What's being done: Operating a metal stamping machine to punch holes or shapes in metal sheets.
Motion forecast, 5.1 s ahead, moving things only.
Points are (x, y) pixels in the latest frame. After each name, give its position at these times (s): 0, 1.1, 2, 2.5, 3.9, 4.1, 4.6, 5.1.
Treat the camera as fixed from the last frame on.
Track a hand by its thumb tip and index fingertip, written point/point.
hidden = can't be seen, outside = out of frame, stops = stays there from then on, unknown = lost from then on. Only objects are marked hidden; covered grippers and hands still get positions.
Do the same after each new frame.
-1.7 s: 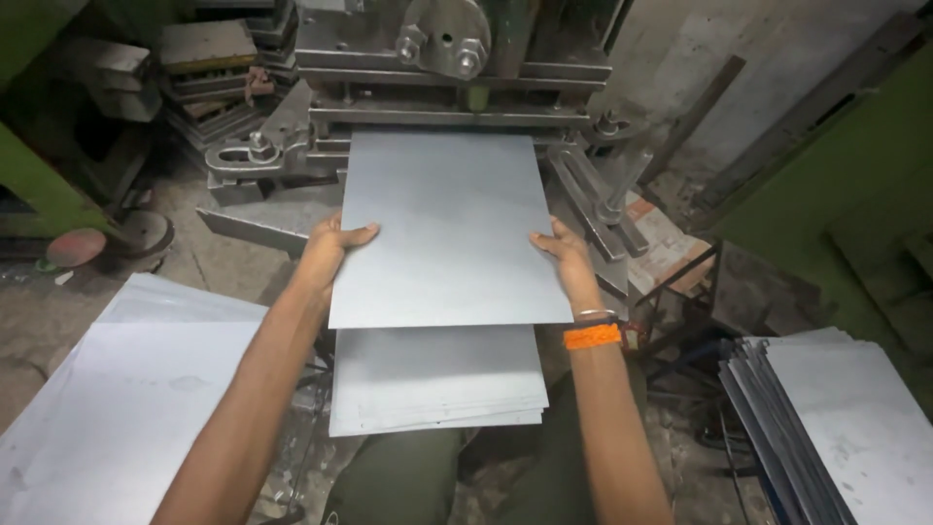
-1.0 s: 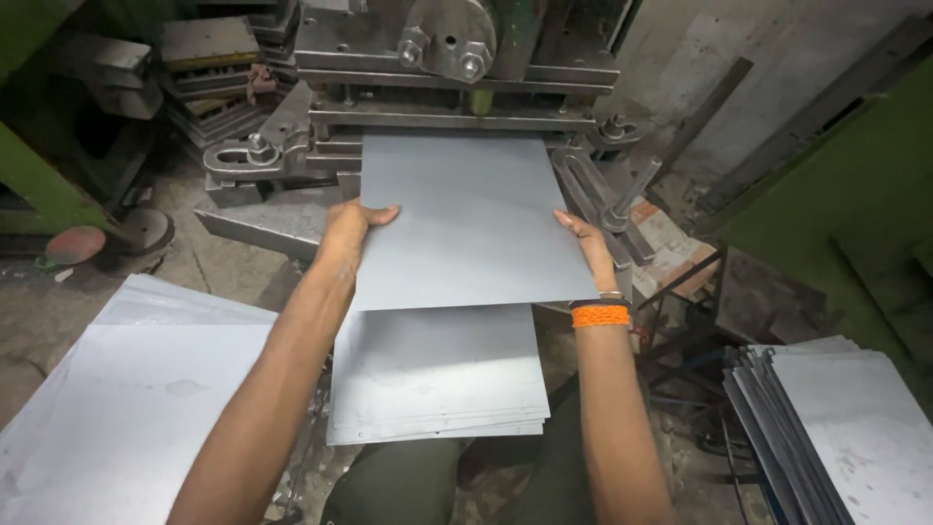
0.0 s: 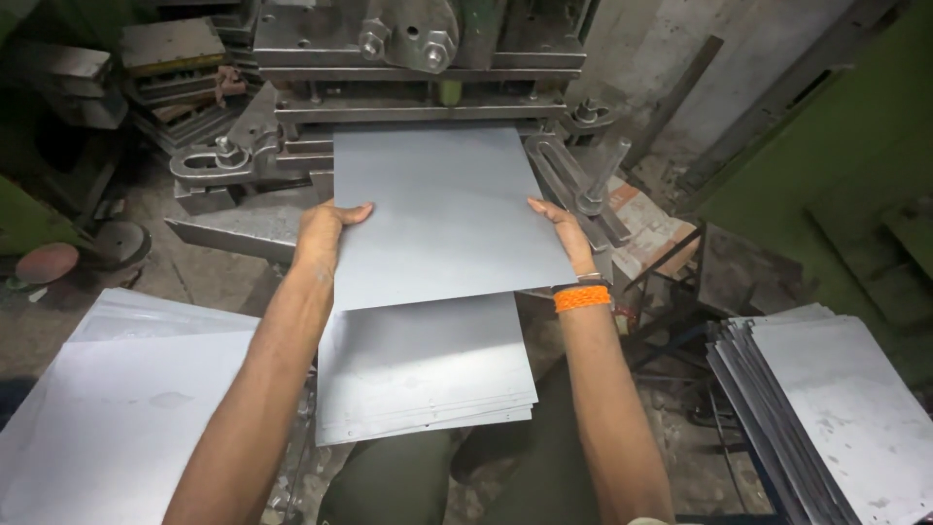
grey metal sheet: (440, 213) (427, 298) (430, 266) (439, 219) (405, 305) (400, 333) stops
grey metal sheet: (124, 437) (124, 437) (124, 437) (124, 437) (124, 437) (124, 437) (111, 464) (174, 428)
left hand: (370, 216)/(357, 196) (283, 274)/(358, 265) (345, 255)/(354, 249) (368, 213)/(355, 192) (361, 289)/(296, 250) (295, 280)/(247, 260) (65, 459)/outside (80, 460)/(70, 454)
right hand: (538, 200)/(534, 197) (499, 264)/(499, 239) (531, 255)/(531, 234) (538, 216)/(535, 211) (499, 304)/(528, 257) (402, 318)/(418, 273) (217, 485)/(230, 477) (249, 428)/(242, 411)

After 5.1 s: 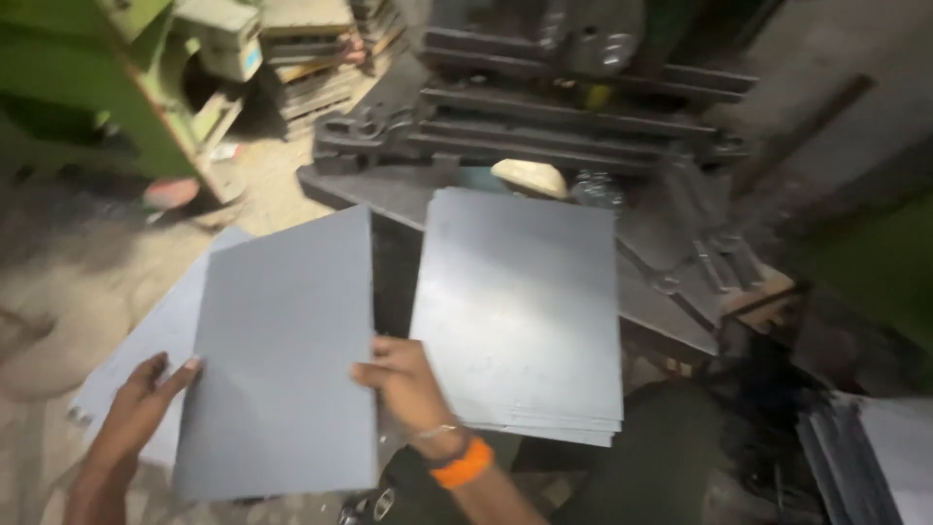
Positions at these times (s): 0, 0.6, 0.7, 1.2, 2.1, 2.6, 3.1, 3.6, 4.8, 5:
grey metal sheet: (283, 357) (541, 207) (543, 202) (554, 201) (547, 204) (548, 204) (489, 335) (536, 239) (553, 207) (554, 207)
left hand: (191, 366)/(177, 358) (472, 188)/(464, 161) (475, 180)/(466, 155) (486, 172)/(473, 148) (482, 171)/(469, 148) (472, 170)/(476, 171) (420, 213)/(470, 224) (457, 181)/(471, 184) (498, 161)/(483, 144) (499, 159)/(484, 144)
right hand: (355, 375)/(346, 356) (641, 232)/(646, 220) (642, 222)/(642, 211) (658, 208)/(651, 204) (654, 219)/(643, 202) (647, 206)/(647, 202) (545, 246)/(530, 180) (547, 233)/(570, 191) (661, 220)/(651, 222) (662, 220)/(652, 221)

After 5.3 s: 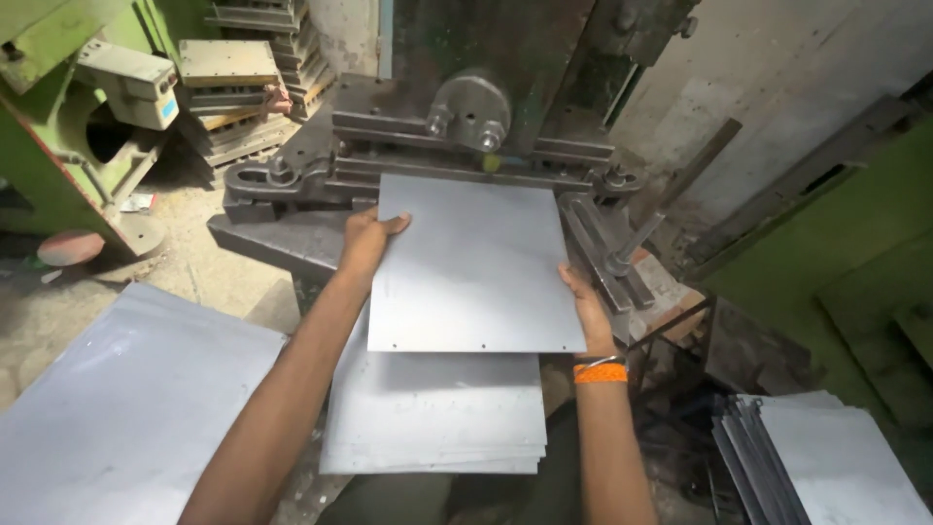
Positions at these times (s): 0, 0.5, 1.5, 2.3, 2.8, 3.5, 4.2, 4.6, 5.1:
grey metal sheet: (471, 260) (433, 343) (440, 350) stops
grey metal sheet: (131, 401) (131, 401) (141, 475) (54, 447) (112, 470) (110, 447) (101, 441) (114, 441) (120, 435)
left hand: (409, 222)/(400, 209) (366, 316)/(306, 278) (150, 488)/(83, 487) (12, 354)/outside (221, 429)/(173, 404) (155, 402)/(109, 383) (294, 361)/(286, 345) (289, 360)/(285, 347) (287, 355)/(282, 340)
right hand: (563, 266)/(560, 261) (511, 367)/(560, 321) (248, 510)/(250, 495) (196, 503)/(207, 501) (245, 483)/(254, 462) (235, 461)/(262, 421) (247, 468)/(250, 459) (241, 471)/(244, 466) (246, 462)/(247, 461)

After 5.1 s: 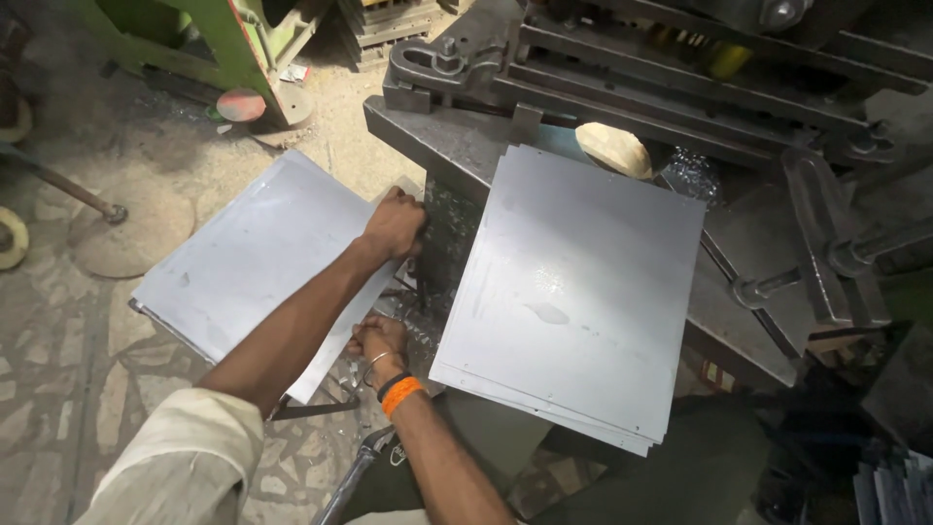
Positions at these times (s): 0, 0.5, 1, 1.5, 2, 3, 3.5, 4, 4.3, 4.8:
grey metal sheet: (274, 270) (279, 268) (282, 271) (284, 269) (275, 268) (626, 223) (631, 190) (645, 192) (649, 189) (633, 199)
left hand: (413, 245)/(411, 229) (415, 233)/(417, 226) (417, 238)/(418, 228) (414, 226)/(415, 200) (291, 270)/(257, 252) (542, 194)/(538, 175) (568, 157)/(558, 140) (584, 158)/(571, 141) (586, 156)/(571, 135) (548, 158)/(546, 151)
right hand: (359, 328)/(359, 327) (365, 322)/(367, 319) (361, 330)/(364, 329) (360, 332)/(367, 330) (308, 329)/(358, 292) (738, 265)/(747, 230) (757, 245)/(760, 225) (761, 246)/(765, 226) (760, 238)/(760, 220) (747, 238)/(749, 223)

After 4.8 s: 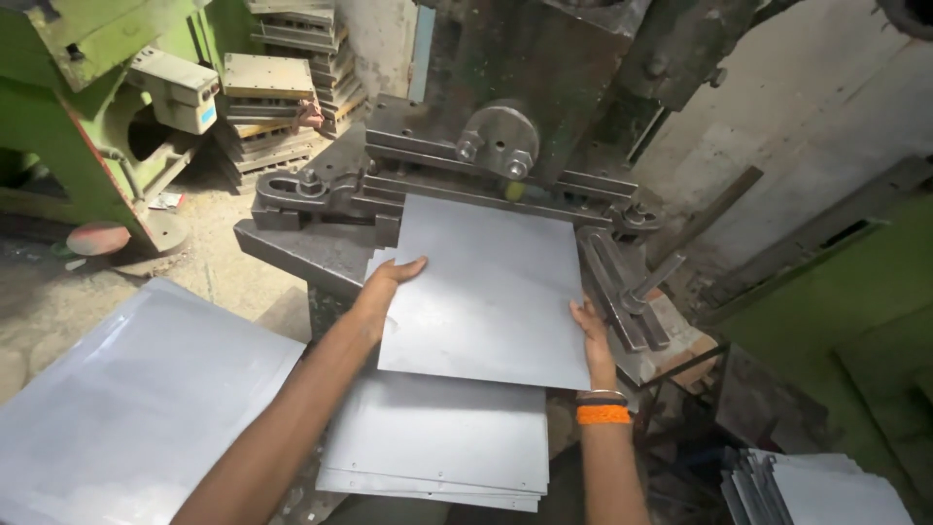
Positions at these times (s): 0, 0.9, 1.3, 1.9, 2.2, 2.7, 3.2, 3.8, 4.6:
grey metal sheet: (487, 289) (478, 353) (493, 283) (500, 282) (499, 283) (499, 283) (439, 370) (441, 400) (441, 400)
grey metal sheet: (138, 401) (138, 401) (138, 401) (138, 401) (138, 401) (138, 401) (138, 401) (137, 444) (210, 417)
left hand: (409, 268)/(410, 261) (410, 354)/(418, 318) (425, 261)/(421, 240) (434, 257)/(426, 235) (433, 258)/(427, 237) (438, 255)/(429, 235) (391, 337)/(351, 279) (147, 310)/(99, 278) (138, 396)/(142, 394)
right hand: (576, 305)/(578, 292) (526, 316)/(572, 276) (582, 307)/(578, 291) (589, 305)/(581, 295) (590, 305)/(582, 297) (586, 304)/(584, 291) (521, 389)/(558, 351) (217, 486)/(241, 429) (287, 427)/(295, 394)

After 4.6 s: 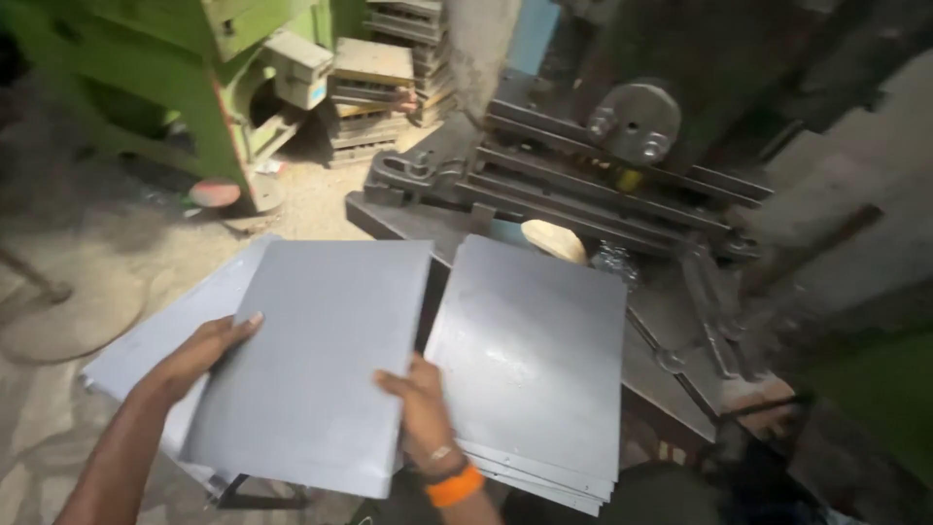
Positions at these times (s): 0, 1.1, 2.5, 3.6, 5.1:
grey metal sheet: (313, 357) (587, 278) (579, 279) (587, 299) (587, 290)
left hand: (255, 328)/(253, 328) (522, 249)/(515, 225) (506, 241)/(508, 239) (513, 275)/(508, 267) (527, 256)/(516, 237)
right hand: (381, 379)/(386, 352) (670, 311)/(660, 297) (662, 309)/(663, 298) (666, 343)/(667, 319) (679, 336)/(682, 317)

